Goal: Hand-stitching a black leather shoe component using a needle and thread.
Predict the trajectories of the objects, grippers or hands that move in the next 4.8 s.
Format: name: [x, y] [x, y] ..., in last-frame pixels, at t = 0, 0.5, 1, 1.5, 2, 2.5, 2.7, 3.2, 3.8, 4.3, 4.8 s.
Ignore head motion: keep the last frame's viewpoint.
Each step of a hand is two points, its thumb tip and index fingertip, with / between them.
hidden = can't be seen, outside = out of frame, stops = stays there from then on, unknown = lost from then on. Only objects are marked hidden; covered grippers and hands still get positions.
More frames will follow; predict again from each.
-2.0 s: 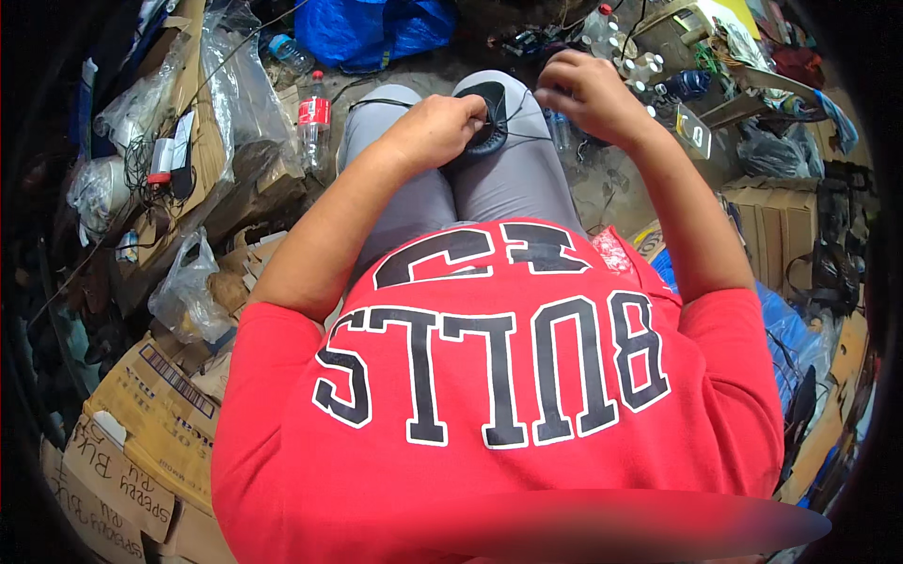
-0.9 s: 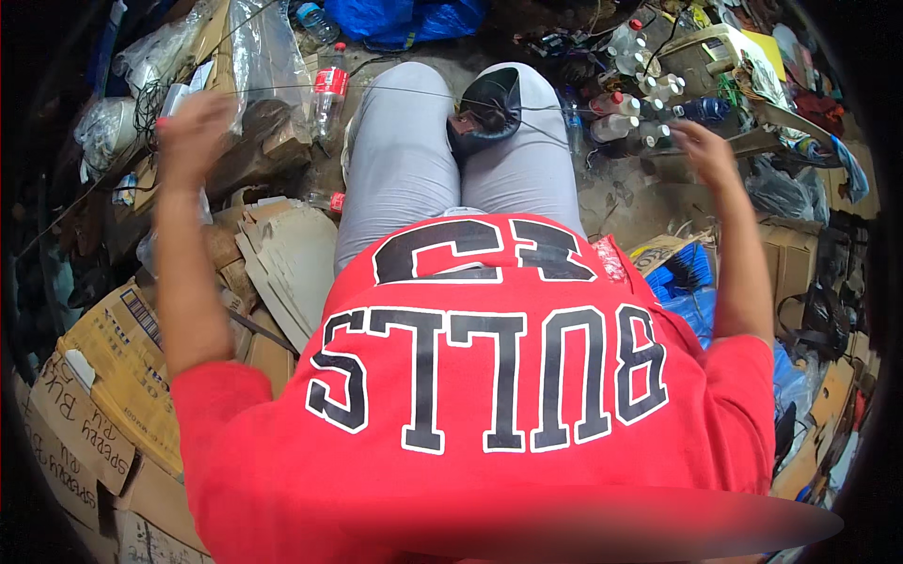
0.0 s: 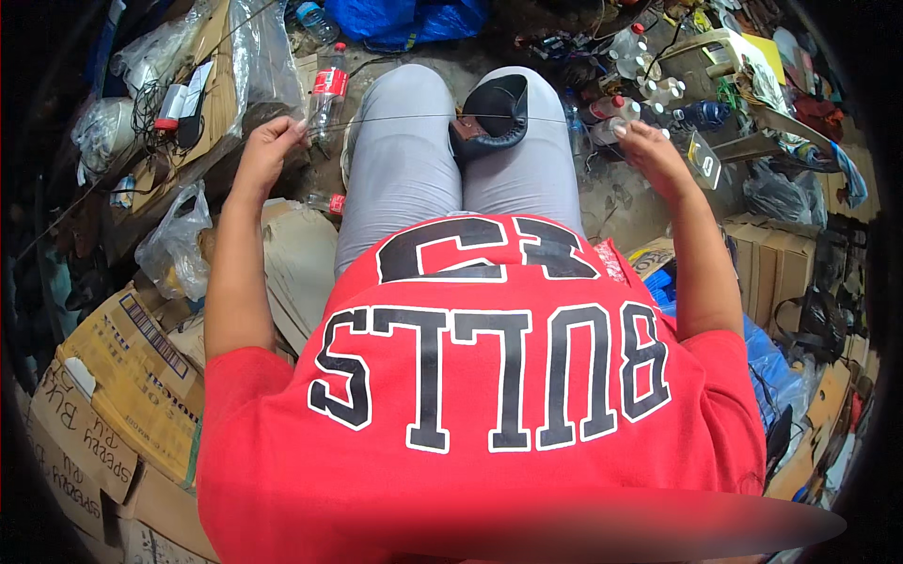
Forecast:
black leather shoe piece: [492, 116] [496, 127] [498, 126] [500, 128] [493, 116] [493, 116] [493, 116] [510, 122] [497, 125] stops
black thread: [416, 117] [382, 94] [377, 92] [375, 94] [481, 116] [474, 102] [413, 93] [383, 101] [547, 136] [379, 102] [549, 145]
metal sewing needle: hidden [531, 110] hidden hidden hidden hidden hidden hidden hidden [546, 140] [541, 132]
left hand: [310, 115]/[315, 122] [510, 111]/[512, 88] [515, 119]/[521, 112] [507, 126]/[524, 119] [437, 125]/[432, 108] [390, 28]/[388, 69] [365, 30]/[377, 61] [494, 154]/[501, 132] [521, 113]/[521, 100] [529, 119]/[523, 107] [517, 115]/[529, 108]
right hand: [619, 127]/[614, 131] [554, 108]/[547, 99] [549, 131]/[538, 120] [550, 125]/[530, 122] [539, 134]/[540, 129] [612, 88]/[609, 121] [609, 113]/[596, 124] [523, 111]/[541, 109] [605, 142]/[603, 135] [564, 146]/[579, 158] [560, 137]/[547, 124]

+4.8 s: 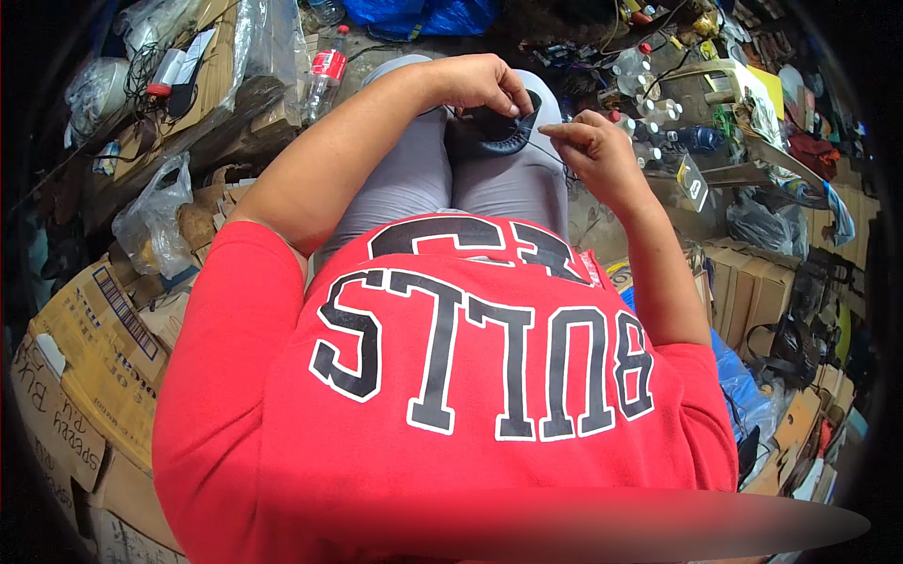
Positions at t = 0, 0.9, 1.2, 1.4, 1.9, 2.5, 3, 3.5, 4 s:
black thread: [547, 152] [551, 151] [569, 163] [566, 163] [378, 88] [385, 83] [388, 82] [389, 81] [398, 76]
metal sewing needle: [540, 138] [533, 125] [535, 129] [525, 128] [524, 124] [525, 123] [526, 124] hidden hidden
metal sewing needle: hidden hidden hidden hidden [488, 133] [509, 124] stops
left hand: [518, 119]/[530, 114] [517, 122]/[530, 116] [514, 126]/[531, 119] [513, 120]/[527, 113] [467, 127]/[483, 119] [479, 127]/[501, 115] [479, 125]/[499, 117] [490, 120]/[508, 114] [507, 127]/[509, 118]
right hand: [558, 146]/[547, 132] [554, 139]/[542, 127] [555, 141]/[542, 130] [544, 140]/[534, 128] [539, 160]/[527, 138] [562, 137]/[534, 125] [564, 142]/[534, 127] [553, 145]/[531, 127] [531, 131]/[529, 123]

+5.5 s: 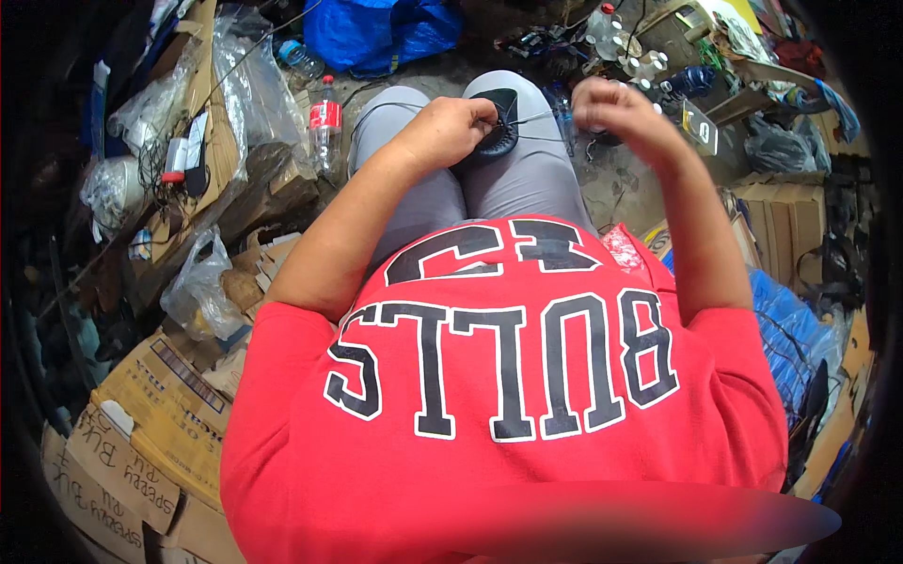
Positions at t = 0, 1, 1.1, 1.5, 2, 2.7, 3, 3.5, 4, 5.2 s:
black thread: [536, 130] [418, 126] [428, 126] [417, 106] [420, 134] [418, 134] [401, 139] [383, 103] [383, 103] [465, 90]
metal sewing needle: hidden [568, 81] [534, 46] hidden hidden hidden hidden hidden [521, 126] hidden
left hand: [486, 126]/[490, 120] [366, 122]/[367, 120] [412, 85]/[420, 88] [241, 166]/[241, 151] [378, 146]/[388, 115] [346, 148]/[341, 146] [256, 164]/[255, 160] [506, 122]/[505, 105] [507, 128]/[518, 117] [415, 48]/[423, 89]
right hand: [575, 114]/[581, 122] [582, 82]/[579, 85] [551, 46]/[538, 53] [644, 119]/[635, 106] [585, 130]/[571, 99] [585, 114]/[588, 119] [632, 118]/[625, 113] [544, 112]/[536, 106] [543, 133]/[533, 125] [594, 63]/[584, 84]

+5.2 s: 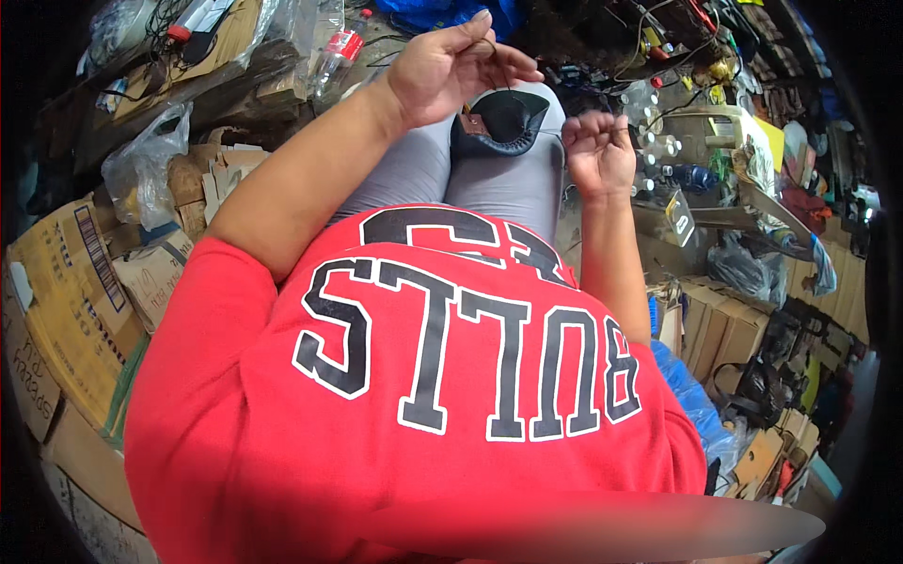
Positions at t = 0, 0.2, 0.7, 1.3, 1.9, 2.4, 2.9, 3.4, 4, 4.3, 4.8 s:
black leather shoe piece: [502, 123] [502, 123] [506, 130] [513, 128] [509, 129] [510, 128] [515, 124] [514, 127] stops
black thread: [508, 80] [490, 107] [396, 85] [552, 158] [544, 158] [569, 166] [377, 87] [385, 88] [392, 87] [383, 97] [404, 78]
left hand: [488, 18]/[471, 59] [444, 17]/[423, 51] [528, 112]/[528, 92] [535, 121]/[537, 120] [526, 122]/[539, 121] [526, 127]/[542, 124] [486, 110]/[506, 105] [487, 125]/[512, 116] [498, 124]/[520, 117] [495, 127]/[511, 114] [508, 122]/[507, 117]
right hand: [628, 117]/[610, 129] [626, 143]/[614, 171] [550, 136]/[560, 142] [573, 160]/[566, 145] [559, 148]/[553, 136] [557, 147]/[546, 133] [546, 160]/[540, 141] [555, 151]/[539, 133] [551, 149]/[537, 130] [545, 147]/[537, 128] [538, 133]/[542, 131]

